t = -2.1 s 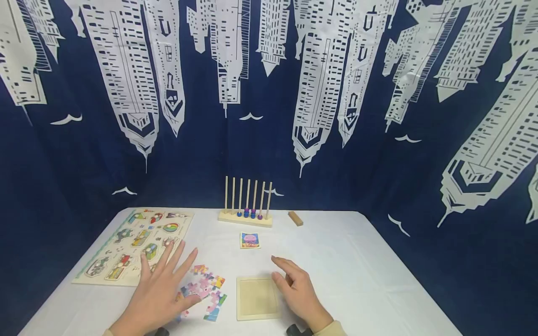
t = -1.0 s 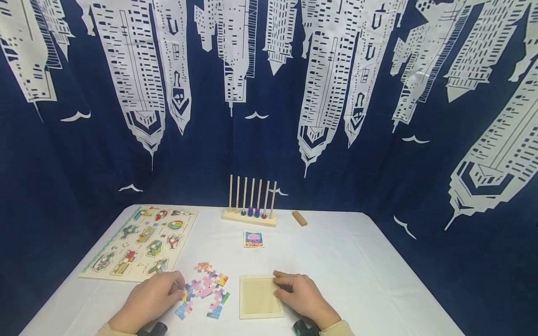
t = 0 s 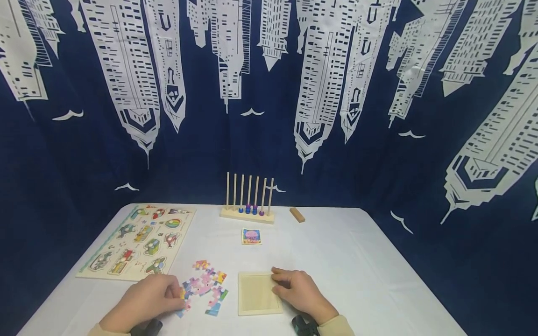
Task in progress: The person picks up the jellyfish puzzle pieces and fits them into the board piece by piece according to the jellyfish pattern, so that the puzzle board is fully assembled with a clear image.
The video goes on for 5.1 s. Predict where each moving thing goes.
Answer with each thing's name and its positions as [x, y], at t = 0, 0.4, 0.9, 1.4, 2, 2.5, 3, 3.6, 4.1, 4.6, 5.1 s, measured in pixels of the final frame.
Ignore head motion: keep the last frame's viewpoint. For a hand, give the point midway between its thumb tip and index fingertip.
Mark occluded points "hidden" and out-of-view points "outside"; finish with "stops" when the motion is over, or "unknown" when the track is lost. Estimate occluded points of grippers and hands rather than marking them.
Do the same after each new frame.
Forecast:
light blue corner puzzle piece: [182, 309] [184, 305] [197, 301] [198, 301] [198, 300] [198, 299] [197, 294] [217, 292] [254, 287] [268, 285] [270, 281]
left hand: [188, 302] [191, 308] [208, 304] [204, 305] [203, 305] [201, 303] [201, 297] [223, 294] [258, 289] [273, 286] [273, 286]

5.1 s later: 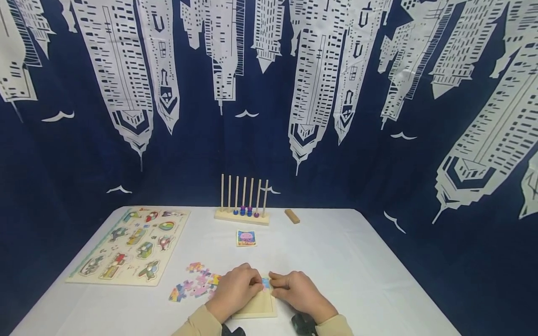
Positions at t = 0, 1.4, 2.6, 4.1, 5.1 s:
pink jellyfish eyes puzzle piece: [199, 287] [199, 286] [199, 285] [207, 280] [224, 285]
left hand: [268, 288] [205, 287] [207, 287] [211, 279] [231, 281]

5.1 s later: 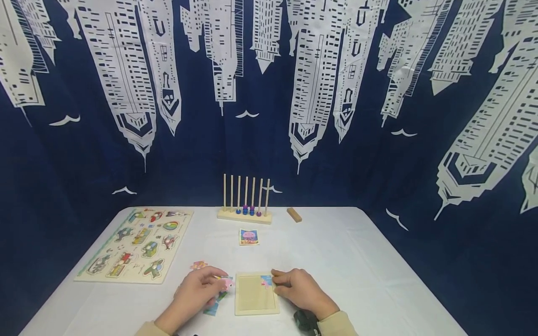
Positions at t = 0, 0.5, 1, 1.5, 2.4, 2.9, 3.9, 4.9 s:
pink jellyfish eyes puzzle piece: [226, 283] [254, 276] [260, 280] [261, 280] [260, 281] [261, 280] [255, 281] [255, 281]
left hand: [234, 279] [259, 273] [262, 277] [261, 278] [266, 282] [264, 283] [209, 243] [216, 307]

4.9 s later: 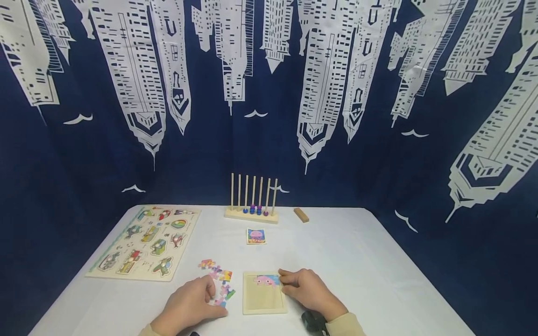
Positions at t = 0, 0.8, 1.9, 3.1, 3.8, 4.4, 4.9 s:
blue and green corner puzzle piece: [219, 304] [209, 297] [210, 292] [249, 282] stops
left hand: [225, 305] [218, 297] [215, 294] [252, 284] [258, 285] [262, 289] [229, 254]

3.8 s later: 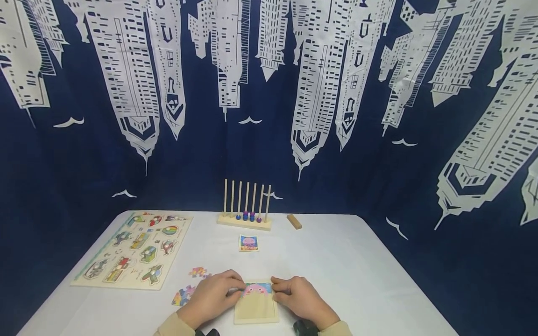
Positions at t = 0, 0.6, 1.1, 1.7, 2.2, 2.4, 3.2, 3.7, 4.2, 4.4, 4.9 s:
yellow and purple puzzle piece: [180, 299] [180, 299] [180, 299] [180, 299] [180, 299] [181, 298] [187, 299] [190, 300] stops
left hand: [250, 292] [255, 296] [222, 260] [178, 268] [180, 289] [184, 293] [189, 294] [191, 293] stops

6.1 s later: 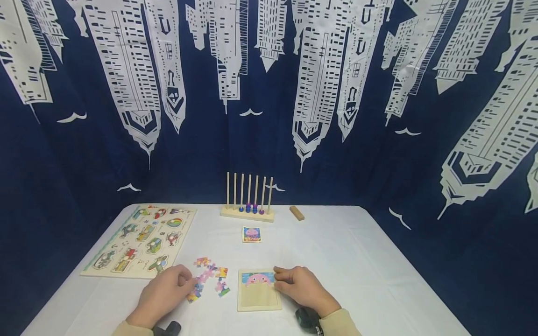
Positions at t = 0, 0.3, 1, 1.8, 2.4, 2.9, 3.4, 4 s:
pink and blue edge puzzle piece: [202, 278] [200, 279] [199, 279] [203, 277] [211, 278] [233, 281] [267, 283] [270, 285]
left hand: [200, 282] [208, 282] [207, 282] [206, 276] [213, 273] [238, 278] [270, 282] [274, 286]

